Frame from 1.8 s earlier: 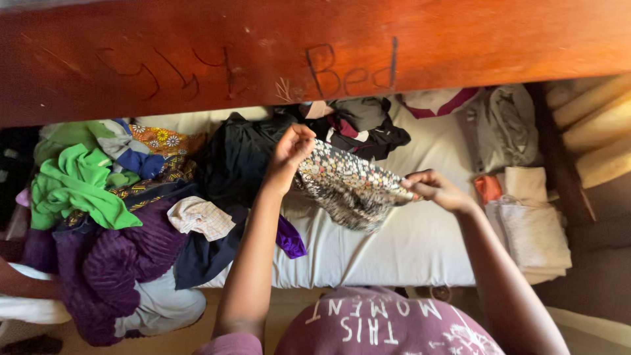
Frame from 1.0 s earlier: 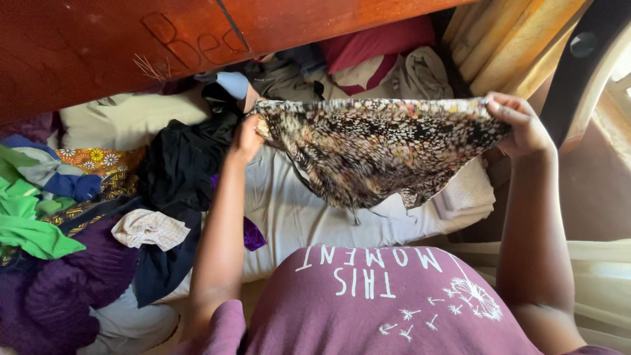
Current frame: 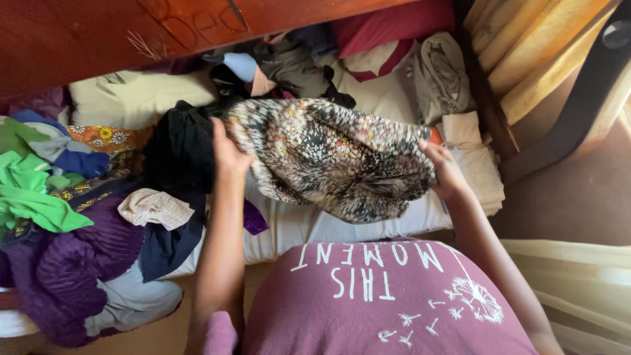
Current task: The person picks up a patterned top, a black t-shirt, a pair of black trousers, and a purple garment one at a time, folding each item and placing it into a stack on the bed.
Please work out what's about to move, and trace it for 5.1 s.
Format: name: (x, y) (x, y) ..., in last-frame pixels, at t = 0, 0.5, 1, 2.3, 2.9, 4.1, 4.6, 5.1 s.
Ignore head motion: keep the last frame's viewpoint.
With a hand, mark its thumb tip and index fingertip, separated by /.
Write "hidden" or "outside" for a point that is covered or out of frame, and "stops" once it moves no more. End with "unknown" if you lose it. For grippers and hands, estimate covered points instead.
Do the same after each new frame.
floral patterned top: (333, 158) (358, 196) (328, 172) (341, 197) (344, 176) (357, 183) (356, 166) (352, 156)
left hand: (225, 117)/(248, 112) (371, 177)/(367, 163) (357, 160)/(365, 162) (297, 125)/(311, 141) (230, 108)/(236, 96) (302, 265)/(302, 270) (306, 147)/(304, 152) (313, 195)/(304, 183)
right hand: (423, 146)/(410, 147) (378, 155)/(375, 147) (429, 142)/(427, 136) (428, 164)/(417, 150) (477, 67)/(475, 69) (440, 247)/(441, 253) (427, 139)/(430, 137) (404, 190)/(410, 168)

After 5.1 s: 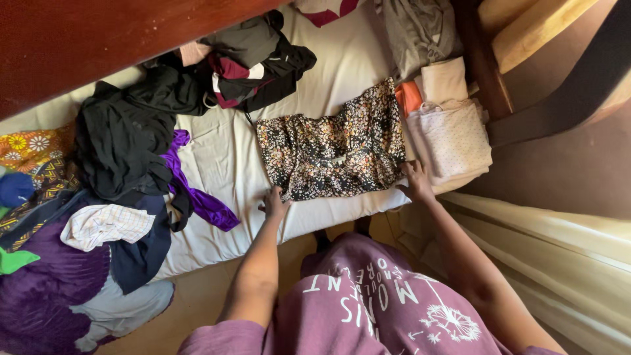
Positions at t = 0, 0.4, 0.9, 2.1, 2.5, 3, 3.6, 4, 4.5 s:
floral patterned top: (333, 150) (334, 140) (332, 136) (333, 178) (334, 180) (305, 174) (296, 184) (294, 189) (307, 203)
left hand: (295, 199)/(282, 187) (237, 158)/(242, 167) (210, 101)/(211, 96) (279, 218)/(273, 210) (313, 198)/(303, 189) (258, 184)/(289, 177) (273, 194)/(258, 201) (312, 244)/(295, 216) (293, 234)/(291, 231)
right hand: (397, 184)/(403, 160) (428, 131)/(428, 124) (419, 80)/(424, 72) (421, 194)/(433, 195) (403, 188)/(435, 178) (296, 208)/(292, 192) (304, 225)/(304, 206) (330, 209)/(342, 204) (359, 193)/(370, 186)

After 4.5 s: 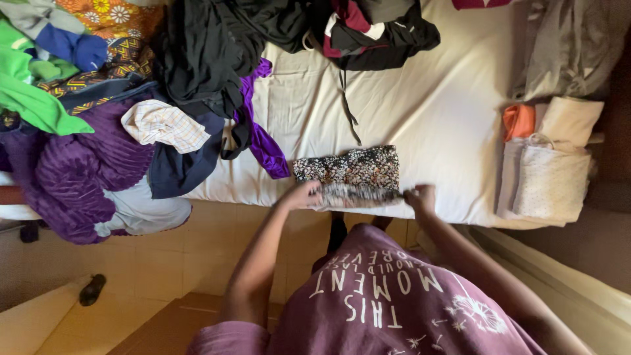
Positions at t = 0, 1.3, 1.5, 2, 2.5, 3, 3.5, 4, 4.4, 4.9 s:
floral patterned top: (348, 177) (416, 158) (472, 164) (595, 102) (611, 96) (594, 105) (580, 131) stops
black t-shirt: (202, 67) (202, 67) (202, 67) (202, 67) (202, 67) (202, 67) (202, 67) (202, 67) (211, 77) (296, 150)
left hand: (319, 200)/(317, 197) (404, 156)/(413, 148) (466, 161)/(481, 153) (568, 108)/(563, 101) (606, 101)/(584, 69) (560, 131)/(570, 98) (350, 165)/(352, 159) (243, 127)/(233, 118) (228, 125)/(223, 116) (318, 182)/(321, 176)
right hand: (401, 185)/(414, 182) (444, 164)/(449, 169) (499, 173)/(482, 168) outside/(628, 95) outside (595, 114)/(616, 92) (400, 135)/(402, 122) (292, 129)/(286, 112) (304, 136)/(301, 131) (321, 132)/(313, 130)

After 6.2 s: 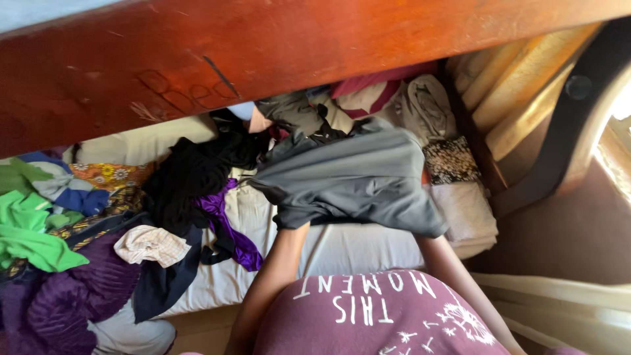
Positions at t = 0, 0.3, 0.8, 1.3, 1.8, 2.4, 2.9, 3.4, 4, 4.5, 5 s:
black t-shirt: (347, 179) (368, 195) (404, 200) (387, 203) (365, 233) (362, 196) (351, 202) (364, 222) (372, 153) (360, 196) (361, 216)
left hand: (301, 167)/(311, 162) (334, 201)/(345, 195) (334, 219)/(347, 214) (286, 184)/(299, 178) (322, 228)/(336, 222) (286, 210)/(299, 200) (226, 202)/(244, 185) (259, 194)/(268, 193) (246, 154)/(254, 153) (301, 238)/(292, 242) (308, 271)/(299, 274)
right hand: (391, 178)/(378, 164) (391, 157)/(376, 145) (430, 148)/(410, 137) (435, 154)/(414, 145) (371, 212)/(363, 213) (456, 163)/(407, 172) (476, 174)/(467, 172) (495, 175)/(489, 174) (507, 144)/(509, 139) (431, 232)/(441, 232) (433, 271)/(442, 270)

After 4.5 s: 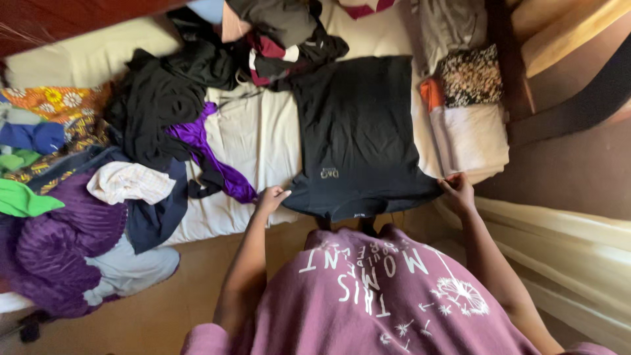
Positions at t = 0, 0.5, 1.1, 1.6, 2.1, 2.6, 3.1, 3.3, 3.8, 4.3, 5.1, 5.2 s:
black t-shirt: (357, 138) (358, 160) (353, 144) (347, 135) (350, 142) (358, 38) (359, 153) (356, 168) (357, 157) (356, 135) stops
left hand: (294, 190)/(285, 194) (304, 225)/(295, 227) (297, 111)/(291, 100) (266, 89)/(270, 89) (258, 123)/(243, 106) (187, 33)/(175, 27) (283, 218)/(285, 218) (295, 241)/(296, 240) (318, 210)/(319, 208) (294, 76)/(286, 85) (312, 191)/(303, 192) (311, 189)/(303, 192)
right hand: (436, 175)/(446, 174) (435, 213)/(444, 211) (395, 82)/(405, 66) (405, 58)/(402, 62) (431, 89)/(436, 77) outside (452, 209)/(457, 204) (436, 233)/(439, 221) (419, 207)/(420, 205) (406, 100)/(411, 82) (410, 171)/(418, 167) (399, 175)/(408, 177)

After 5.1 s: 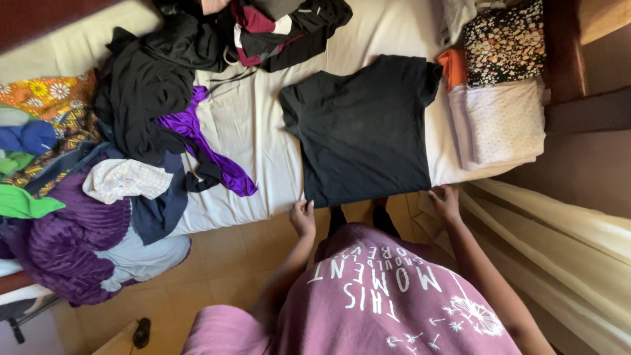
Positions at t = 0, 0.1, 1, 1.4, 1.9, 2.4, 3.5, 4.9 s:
black t-shirt: (363, 133) (358, 135) (355, 131) (358, 131) (340, 135) (346, 135) (375, 90) (369, 109)
left hand: (312, 197)/(301, 198) (310, 194)/(302, 198) (301, 128)/(307, 133) (293, 111)/(305, 108) (341, 140)/(340, 132) (327, 127)/(329, 128) (271, 75)/(275, 45) (329, 191)/(331, 189)
right hand: (422, 181)/(431, 176) (409, 184)/(419, 185) (410, 108)/(412, 109) (405, 89)/(406, 87) (339, 132)/(335, 105) (327, 157)/(321, 140) (447, 90)/(460, 58) (399, 192)/(387, 179)

